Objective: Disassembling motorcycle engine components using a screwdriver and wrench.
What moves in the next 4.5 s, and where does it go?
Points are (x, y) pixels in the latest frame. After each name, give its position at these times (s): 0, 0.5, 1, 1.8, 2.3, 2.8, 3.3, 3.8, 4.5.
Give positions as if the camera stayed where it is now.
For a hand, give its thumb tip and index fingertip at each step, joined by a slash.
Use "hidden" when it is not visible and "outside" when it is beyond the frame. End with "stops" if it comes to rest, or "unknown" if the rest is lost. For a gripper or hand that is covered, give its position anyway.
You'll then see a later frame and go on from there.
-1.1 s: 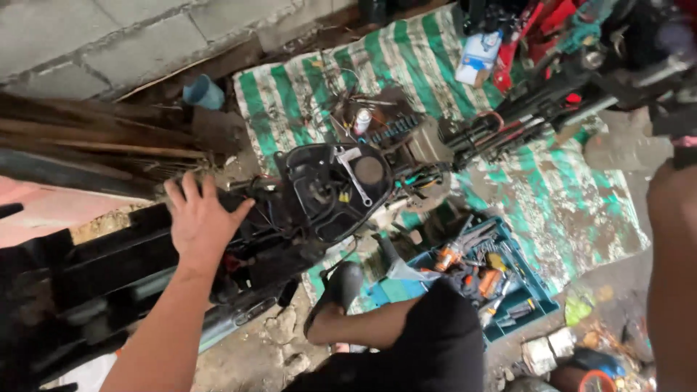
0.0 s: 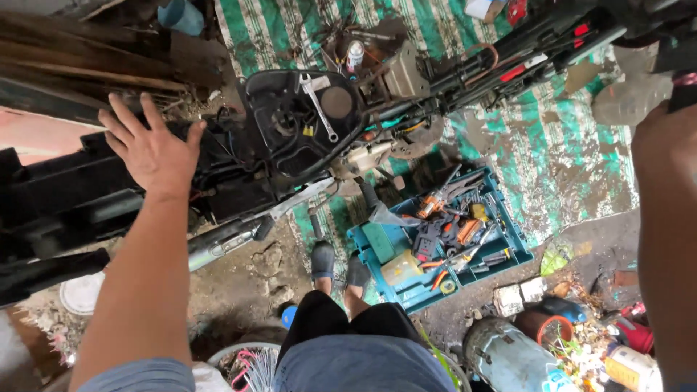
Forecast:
left hand: (202, 119)/(139, 94) (194, 120)/(147, 99) (195, 119)/(162, 121) (195, 122)/(162, 122) (197, 122)/(166, 124) (196, 123)/(166, 124) (196, 123)/(166, 124) (189, 123)/(156, 124) (184, 122)/(143, 115)
right hand: (667, 112)/(685, 107) (639, 110)/(659, 91) (665, 114)/(669, 106) (675, 103)/outside (674, 101)/outside (675, 101)/outside (675, 103)/outside (673, 107)/outside (647, 124)/(694, 122)

